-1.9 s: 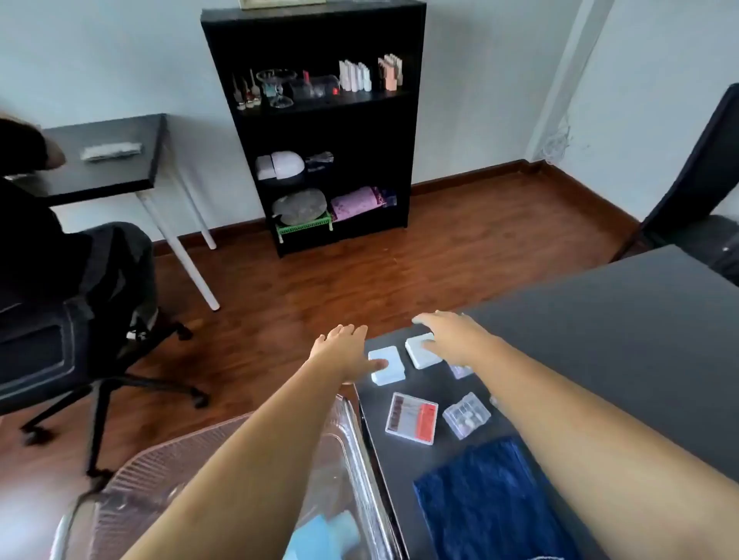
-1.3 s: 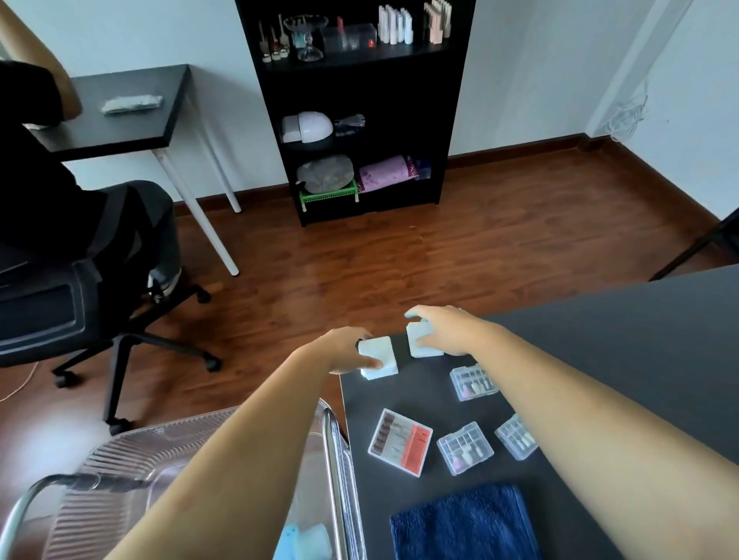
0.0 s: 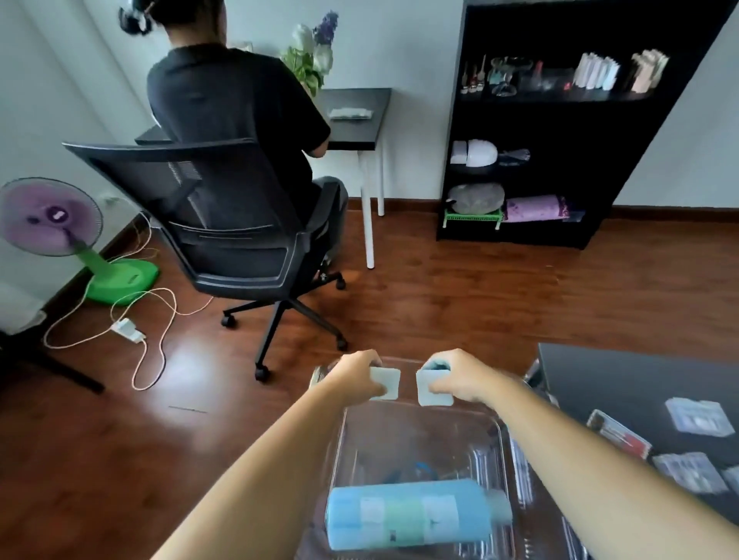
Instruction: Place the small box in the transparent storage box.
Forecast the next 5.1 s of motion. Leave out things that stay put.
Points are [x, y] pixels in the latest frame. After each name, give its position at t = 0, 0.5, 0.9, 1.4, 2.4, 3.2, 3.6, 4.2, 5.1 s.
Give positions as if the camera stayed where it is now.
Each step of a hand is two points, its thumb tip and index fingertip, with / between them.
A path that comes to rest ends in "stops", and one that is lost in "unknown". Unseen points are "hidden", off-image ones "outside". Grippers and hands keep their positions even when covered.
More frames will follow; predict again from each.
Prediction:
small white box: [386, 382] [379, 421] [373, 418] [374, 418] [365, 408] hidden hidden [354, 407] [354, 407]
small white box: [434, 387] [411, 430] [399, 420] [399, 418] [382, 411] stops
small box with red label: [619, 435] [619, 435] [619, 435] [619, 435] [619, 435] [619, 435] [619, 435] [621, 455] [517, 366]
small clear plastic box: [691, 472] [691, 472] [691, 472] [691, 472] [691, 472] [691, 472] [691, 472] [680, 478] [562, 371]
left hand: [383, 388]/[380, 373] [370, 422]/[368, 410] [362, 420]/[363, 398] [367, 431]/[367, 400] [356, 426]/[362, 404] [383, 400]/[384, 381] [510, 369]/[514, 341] [611, 475]/[628, 420] [519, 394]/[512, 347]
right hand: [433, 387]/[419, 379] [419, 433]/[401, 422] [402, 417]/[396, 402] [407, 437]/[399, 399] [392, 429]/[387, 396] [411, 394]/[411, 379] [562, 373]/[565, 363] [703, 489]/[680, 446] [564, 382]/[558, 360]

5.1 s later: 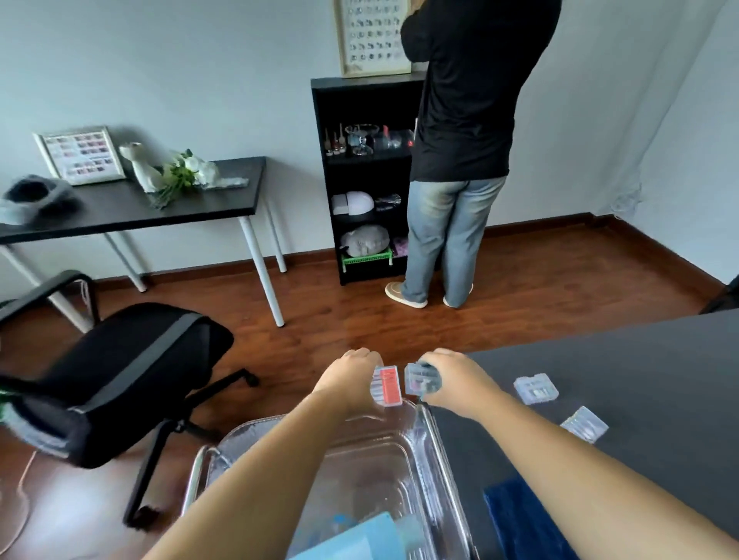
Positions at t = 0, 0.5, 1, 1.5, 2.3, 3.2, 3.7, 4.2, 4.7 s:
small box with red label: [387, 386] [322, 451] [331, 467] [326, 466] stops
small clear plastic box: [423, 379] [355, 438] [355, 459] [349, 460] [350, 456] [350, 456] [350, 456] [350, 456] hidden
small clear plastic box: [536, 389] [536, 389] [536, 389] [536, 389] [536, 389] [535, 389] [506, 376] [340, 392] [316, 464]
small clear plastic box: [584, 425] [584, 425] [584, 425] [584, 425] [584, 425] [570, 434] [550, 400] [381, 402] [347, 456]
left hand: [391, 411]/[381, 370] [322, 473]/[316, 431] [326, 485]/[322, 455] [325, 482]/[318, 446] [325, 427]/[321, 390] [540, 410]/[532, 373] [502, 383]/[503, 367] [339, 406]/[341, 377] [310, 475]/[315, 443]
right hand: [423, 388]/[418, 370] [357, 447]/[353, 433] [365, 459]/[356, 449] [358, 460]/[348, 439] [361, 414]/[357, 389] [588, 442]/[555, 409] [557, 410]/[545, 385] [375, 419]/[377, 388] [354, 468]/[346, 443]

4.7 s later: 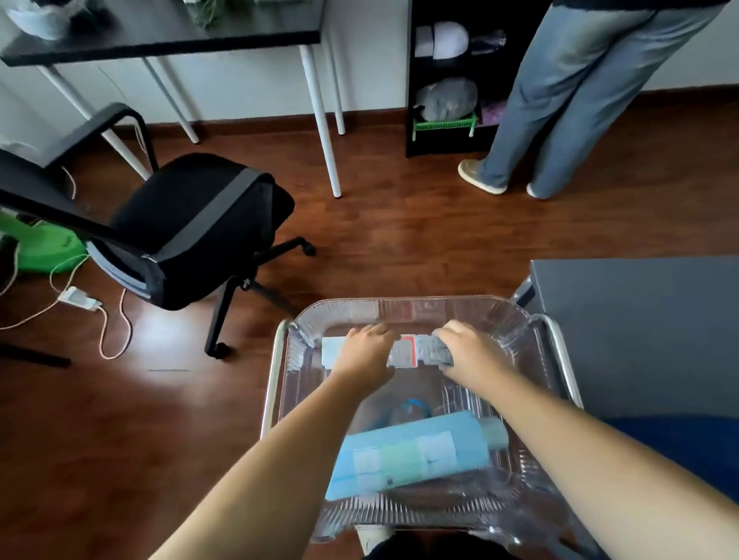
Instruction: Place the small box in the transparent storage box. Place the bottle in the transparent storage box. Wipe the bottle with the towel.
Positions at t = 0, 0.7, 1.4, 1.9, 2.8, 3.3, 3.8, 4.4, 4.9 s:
light blue bottle: [406, 455] [406, 455] [406, 455] [422, 438] [399, 418] [396, 450] [390, 453] stops
dark blue towel: [687, 448] [687, 448] [687, 448] [687, 448] [687, 448] [687, 448] [687, 448] [687, 448] [687, 498]
left hand: [393, 362]/[399, 332] [399, 357]/[397, 331] [409, 417]/[412, 369] [411, 466]/[411, 417] [414, 497]/[389, 423] [401, 500]/[365, 439] [348, 460]/[335, 387] [667, 461]/[674, 384] [653, 462]/[637, 412]
right hand: [442, 364]/[434, 338] [433, 355]/[425, 321] [484, 386]/[469, 364] [506, 434]/[491, 425] [464, 470]/[466, 433] [404, 487]/[395, 445] [414, 456]/[420, 381] outside [717, 472]/[700, 408]

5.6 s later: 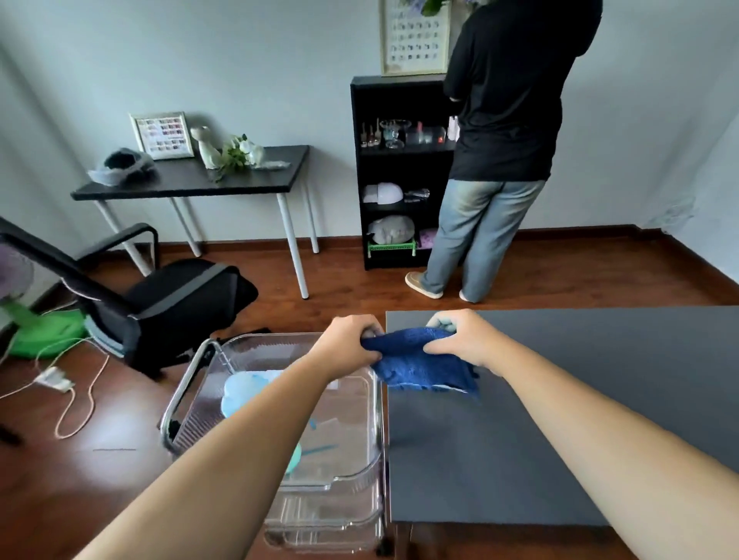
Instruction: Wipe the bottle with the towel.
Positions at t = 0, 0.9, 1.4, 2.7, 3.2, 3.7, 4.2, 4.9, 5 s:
light blue bottle: [254, 404] [249, 425] [248, 423] [248, 423] [248, 423] [247, 419] [250, 403] [253, 421] [249, 420]
dark blue towel: [418, 360] [249, 417] [247, 418] [259, 420] [261, 416] [273, 409] [244, 419] [265, 416] [254, 415]
left hand: [373, 358]/[379, 344] [241, 385]/[240, 364] [241, 385]/[243, 361] [236, 388]/[243, 363] [235, 388]/[243, 363] [233, 391]/[241, 359] [243, 405]/[250, 367] [237, 400]/[252, 366] [235, 400]/[251, 365]
right hand: [428, 351]/[427, 344] [249, 404]/[249, 407] [256, 401]/[244, 364] [259, 369]/[236, 375] [262, 366]/[239, 373] [299, 374]/[283, 381] [259, 406]/[258, 373] [260, 367]/[237, 373] [258, 374]/[239, 367]

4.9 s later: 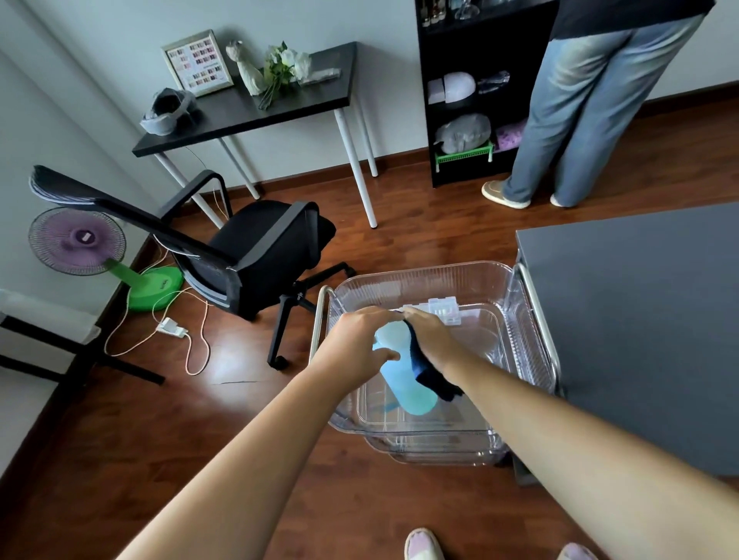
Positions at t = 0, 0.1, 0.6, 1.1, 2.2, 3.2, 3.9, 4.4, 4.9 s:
dark blue towel: [427, 367] [419, 369] [419, 374] [450, 358] [422, 368] [449, 347] [421, 365] [428, 367] [425, 370]
left hand: [396, 353]/[401, 314] [394, 353]/[400, 313] [392, 355]/[401, 315] [415, 344]/[383, 320] [409, 354]/[400, 313] [411, 350]/[393, 315] [407, 352]/[398, 313] [409, 357]/[404, 319] [410, 355]/[403, 316]
right hand: [404, 313]/[383, 322] [409, 322]/[387, 316] [412, 325]/[391, 317] [469, 316]/[452, 332] [406, 316]/[383, 326] [476, 307]/[461, 330] [406, 318]/[384, 325] [404, 321]/[389, 337] [420, 319]/[396, 326]

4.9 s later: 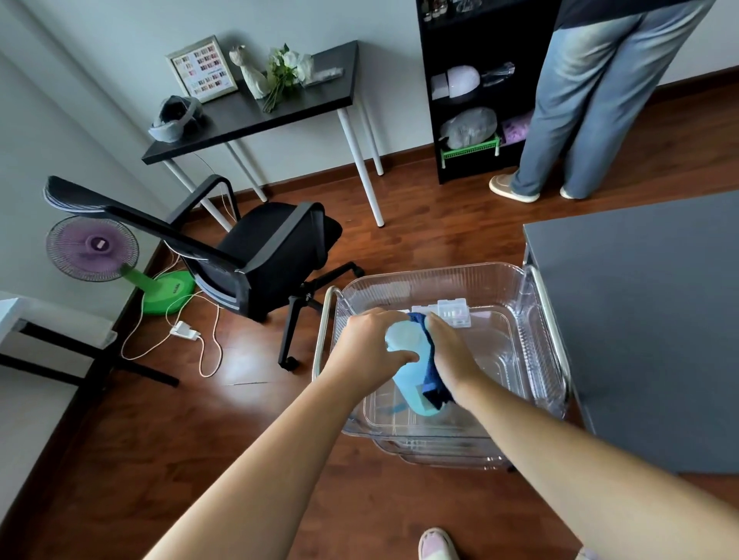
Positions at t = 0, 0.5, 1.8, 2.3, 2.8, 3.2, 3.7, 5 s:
light blue bottle: [412, 368] [409, 363] [402, 349] [406, 329] [376, 292] [390, 289] [385, 244] [399, 214]
dark blue towel: [432, 367] [431, 372] [430, 385] [428, 338] [397, 291] [401, 241] [400, 209] [410, 135]
left hand: [416, 353]/[408, 313] [414, 352]/[405, 313] [433, 364]/[393, 330] [422, 252]/[406, 249] [370, 238]/[322, 203] [368, 231]/[356, 194] [371, 202]/[337, 163] [367, 172]/[372, 123]
right hand: [426, 317]/[402, 324] [425, 326]/[402, 333] [440, 367]/[424, 330] [409, 328]/[439, 257] [376, 291]/[371, 227] [378, 222]/[373, 165] [375, 190]/[357, 131] [374, 116]/[368, 32]

